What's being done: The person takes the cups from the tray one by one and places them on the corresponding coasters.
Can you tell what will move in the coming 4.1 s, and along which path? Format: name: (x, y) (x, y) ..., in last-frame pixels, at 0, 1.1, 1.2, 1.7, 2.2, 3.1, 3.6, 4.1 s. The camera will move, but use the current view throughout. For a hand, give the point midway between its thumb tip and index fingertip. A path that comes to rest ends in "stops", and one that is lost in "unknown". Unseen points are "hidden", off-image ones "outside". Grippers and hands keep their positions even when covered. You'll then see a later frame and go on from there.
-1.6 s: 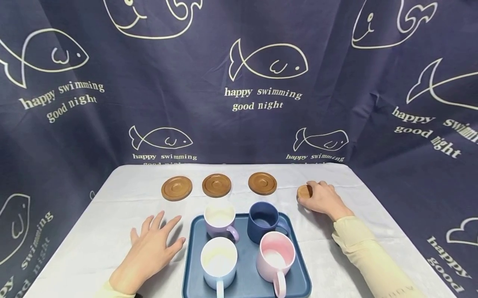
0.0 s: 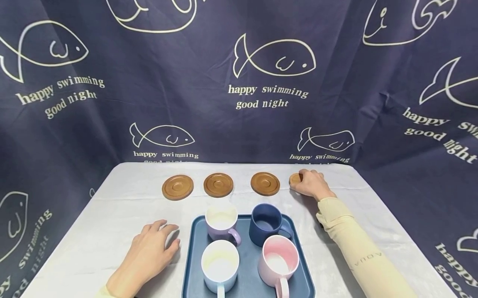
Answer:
right hand: (301, 179) (298, 181) (298, 181) (299, 181) (305, 176) (309, 195) (309, 218) (301, 228)

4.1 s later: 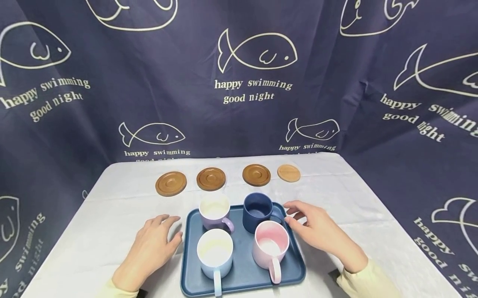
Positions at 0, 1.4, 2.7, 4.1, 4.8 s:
dark blue mug: (257, 212) (257, 212) (257, 213) (274, 182) (281, 169)
left hand: (182, 227) (192, 234) stops
right hand: (290, 213) (281, 222) (284, 224) (296, 193) (301, 180)

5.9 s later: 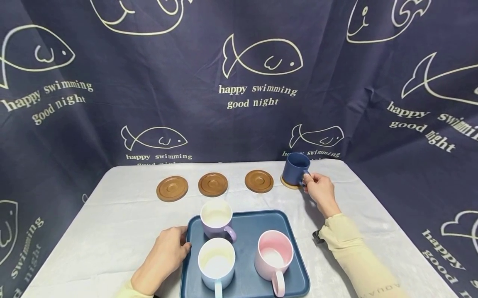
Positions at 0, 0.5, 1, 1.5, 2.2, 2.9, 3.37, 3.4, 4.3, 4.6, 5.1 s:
right hand: (310, 178) (310, 178) (307, 178) (306, 180) (305, 179) (323, 167) (310, 167) (309, 168) (295, 273) (285, 286) (284, 290)

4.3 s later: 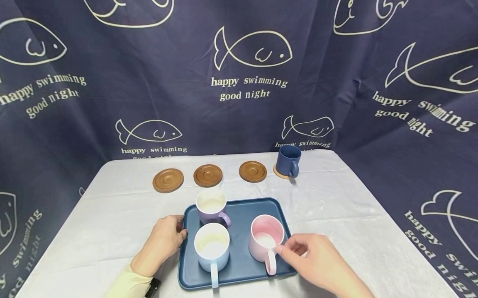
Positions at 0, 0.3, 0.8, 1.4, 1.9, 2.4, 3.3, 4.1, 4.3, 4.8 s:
pink mug: (267, 238) (267, 238) (267, 239) (266, 237) (262, 231) (264, 212) (264, 175) (262, 163) (261, 162) (259, 158)
right hand: (285, 253) (276, 265) (275, 269) (276, 266) (278, 259) (277, 235) (276, 191) (274, 177) (273, 175) (270, 169)

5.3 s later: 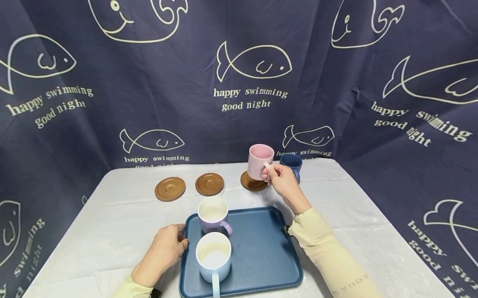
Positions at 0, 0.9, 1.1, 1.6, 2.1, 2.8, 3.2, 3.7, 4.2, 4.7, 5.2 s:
pink mug: (260, 162) (261, 160) (259, 161) (259, 162) (257, 163) (255, 166) stops
right hand: (270, 172) (270, 168) (269, 169) (268, 170) (267, 172) (264, 175) (264, 175) (264, 177) stops

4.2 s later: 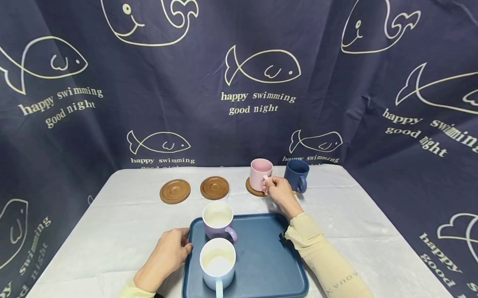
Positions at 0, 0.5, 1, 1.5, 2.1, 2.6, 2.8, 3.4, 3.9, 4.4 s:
right hand: (269, 183) (268, 184) (267, 184) (268, 185) (269, 185) (271, 170) (261, 174) (248, 186) (244, 206) (238, 230)

